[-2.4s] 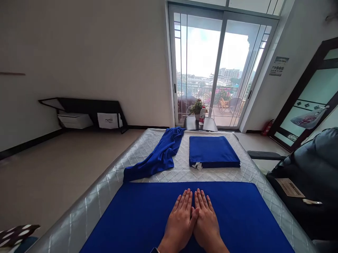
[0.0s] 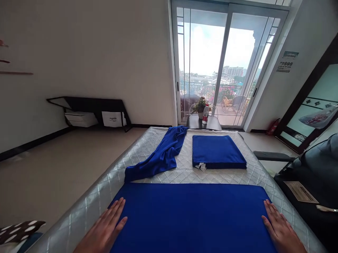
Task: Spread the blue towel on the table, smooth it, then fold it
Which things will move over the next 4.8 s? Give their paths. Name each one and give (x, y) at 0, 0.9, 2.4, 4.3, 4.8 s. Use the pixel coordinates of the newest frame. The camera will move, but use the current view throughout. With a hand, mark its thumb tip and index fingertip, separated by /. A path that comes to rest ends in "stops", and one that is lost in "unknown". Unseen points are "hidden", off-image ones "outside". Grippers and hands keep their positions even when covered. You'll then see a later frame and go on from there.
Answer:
blue towel with white tag: (194, 219) (191, 247) (191, 221) (191, 223) (188, 243)
left hand: (120, 222)/(122, 201) (175, 246)/(177, 219) (196, 238)/(195, 217) unknown
right hand: (266, 223)/(264, 204) (222, 246)/(218, 221) (193, 234)/(196, 215) (270, 251)/(270, 224) outside/(270, 228)

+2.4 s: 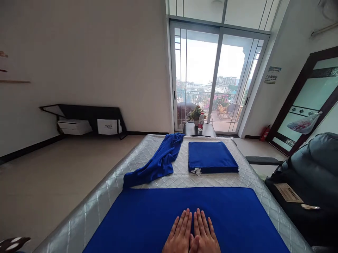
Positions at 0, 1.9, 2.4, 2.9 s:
blue towel with white tag: (188, 221) (188, 226) (184, 252) (186, 252)
right hand: (190, 234)/(193, 215) (262, 246)/(262, 221) (262, 247)/(261, 224) outside/(188, 244)

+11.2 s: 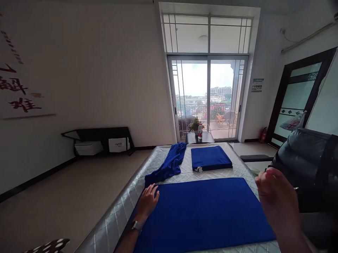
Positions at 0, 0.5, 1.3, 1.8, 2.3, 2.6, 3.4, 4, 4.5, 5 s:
left hand: (159, 192)/(159, 186) (195, 188)/(197, 181) (166, 190)/(168, 183) (149, 194)/(149, 186) (150, 193)/(150, 186) (167, 187)/(167, 181) (191, 189)/(191, 182) (149, 195)/(149, 188) (149, 195)/(149, 188) (181, 188)/(183, 184)
right hand: (266, 176)/(262, 172) (196, 187)/(194, 180) (222, 186)/(222, 179) (238, 185)/(239, 179) (238, 185)/(240, 178) (220, 184)/(219, 177) (204, 188)/(204, 180) (237, 185)/(239, 179) (239, 185)/(241, 179) (203, 187)/(203, 180)

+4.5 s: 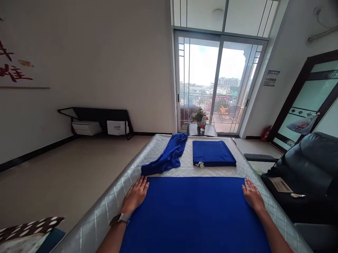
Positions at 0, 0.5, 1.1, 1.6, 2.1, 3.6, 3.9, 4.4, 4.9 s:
left hand: (145, 187)/(145, 179) (180, 186)/(183, 181) (178, 187)/(178, 178) (151, 187)/(151, 178) (145, 184)/(143, 178) (147, 186)/(146, 178) (195, 200)/(194, 188) (160, 208)/(161, 195) (154, 219)/(156, 203)
right hand: (244, 188)/(246, 181) (205, 187)/(204, 178) (208, 188)/(208, 179) (242, 187)/(244, 180) (244, 188)/(245, 180) (246, 189)/(248, 182) (205, 198)/(206, 187) (235, 206)/(236, 194) (232, 217)/(231, 201)

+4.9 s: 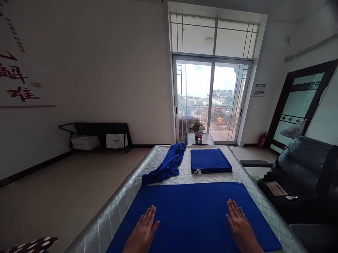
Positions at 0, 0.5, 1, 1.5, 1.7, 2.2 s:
left hand: (155, 225)/(157, 209) (184, 243)/(183, 220) unknown
right hand: (227, 217)/(227, 204) (207, 234)/(207, 217) (262, 238)/(258, 223) (232, 217)/(232, 205) (204, 201)/(204, 191) (196, 194)/(195, 185)

